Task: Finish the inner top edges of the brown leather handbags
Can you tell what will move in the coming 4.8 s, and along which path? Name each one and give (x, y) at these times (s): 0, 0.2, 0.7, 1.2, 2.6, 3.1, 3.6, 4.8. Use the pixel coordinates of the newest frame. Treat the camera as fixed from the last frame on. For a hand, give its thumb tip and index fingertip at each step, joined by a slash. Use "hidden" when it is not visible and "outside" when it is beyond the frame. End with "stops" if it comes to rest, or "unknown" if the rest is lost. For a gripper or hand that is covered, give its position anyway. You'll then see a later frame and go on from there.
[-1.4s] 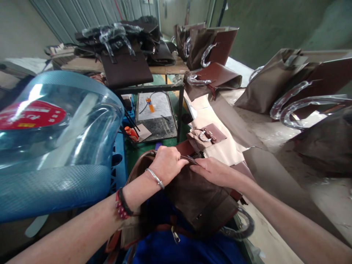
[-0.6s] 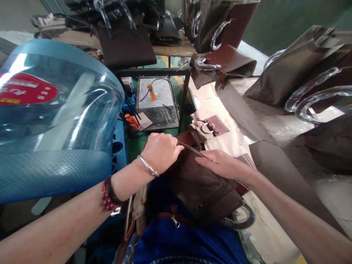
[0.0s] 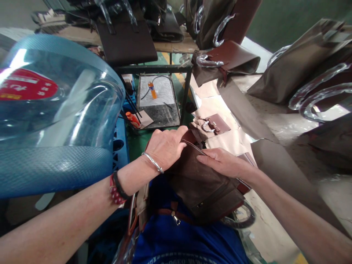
brown leather handbag with fabric lining: (193, 182) (194, 183) (195, 181) (193, 184) (194, 189) (194, 193) (197, 199) (202, 201)
left hand: (185, 144)/(185, 134) (187, 143)/(187, 145) (187, 143)/(186, 147) (186, 144)/(185, 147) (187, 149)/(185, 153) (176, 170)/(166, 131) (131, 212)/(137, 178) (146, 200)/(164, 172)
right hand: (198, 158)/(207, 166) (199, 157)/(207, 163) (197, 148)/(202, 155) (200, 137)/(204, 155) (190, 152)/(197, 158) (203, 147)/(206, 156) (219, 153)/(221, 162) (173, 170)/(177, 172)

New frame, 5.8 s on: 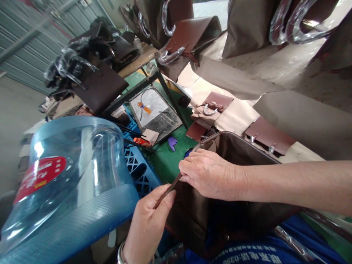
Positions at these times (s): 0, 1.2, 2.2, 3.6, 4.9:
left hand: (175, 195)/(178, 185) (181, 190)/(180, 196) (186, 197)/(185, 199) (201, 172)/(203, 169) (212, 158)/(214, 161)
right hand: (181, 177)/(188, 176) (192, 169)/(198, 167) (195, 167)/(192, 162) (206, 151)/(204, 145) (213, 152)/(209, 147)

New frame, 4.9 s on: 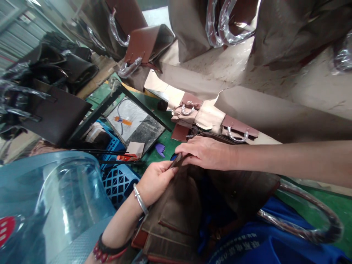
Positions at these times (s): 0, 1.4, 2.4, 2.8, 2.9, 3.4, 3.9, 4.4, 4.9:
left hand: (181, 169)/(186, 169) (189, 159)/(189, 156) (186, 157)/(191, 156) (189, 156)/(194, 150) (190, 156)/(194, 150) (191, 157)/(194, 152) (191, 157)/(195, 153) (192, 154)/(195, 153) (191, 149)/(194, 148)
right hand: (182, 161)/(179, 156) (184, 151)/(185, 153) (192, 149)/(194, 147) (192, 146)/(195, 144) (192, 145)/(194, 143) (193, 143)/(192, 145) (193, 141)/(196, 143) (192, 146)/(193, 146) (198, 143)/(195, 142)

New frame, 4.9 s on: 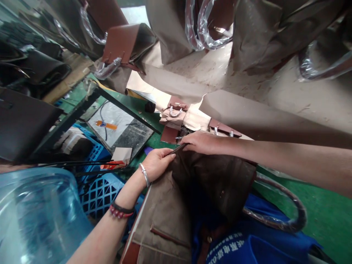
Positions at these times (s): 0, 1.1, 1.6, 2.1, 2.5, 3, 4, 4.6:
brown leather handbag with fabric lining: (190, 202) (193, 210) (195, 222) (194, 218) (193, 218) (193, 216) (193, 209) (189, 207)
left hand: (177, 156)/(181, 155) (179, 163)/(181, 165) (176, 168)/(180, 167) (178, 166)/(182, 164) (177, 166)/(182, 163) (179, 166)/(183, 166) (182, 159)/(182, 163) (181, 160)/(184, 157)
right hand: (185, 149)/(182, 148) (183, 151)/(185, 149) (182, 162)/(186, 158) (183, 157)/(185, 156) (181, 153)/(183, 150) (180, 153)/(183, 150) (191, 154)/(185, 150) (191, 155)/(189, 156)

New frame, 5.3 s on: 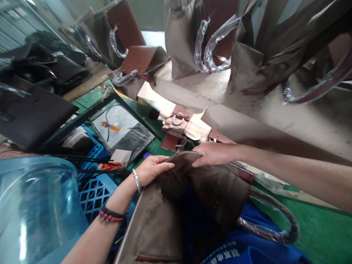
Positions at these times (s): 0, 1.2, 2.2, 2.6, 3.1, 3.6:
brown leather handbag with fabric lining: (184, 209) (185, 216) (187, 220) (188, 223) (186, 230) (188, 201)
left hand: (175, 166)/(177, 163) (168, 176)/(174, 174) (169, 175)/(174, 174) (169, 175)/(172, 176) (166, 180)/(168, 183) (168, 173)/(167, 177)
right hand: (194, 165)/(197, 163) (179, 156)/(193, 159) (178, 154)/(194, 159) (176, 161)/(188, 163) (167, 176)/(179, 176) (167, 156)/(182, 163)

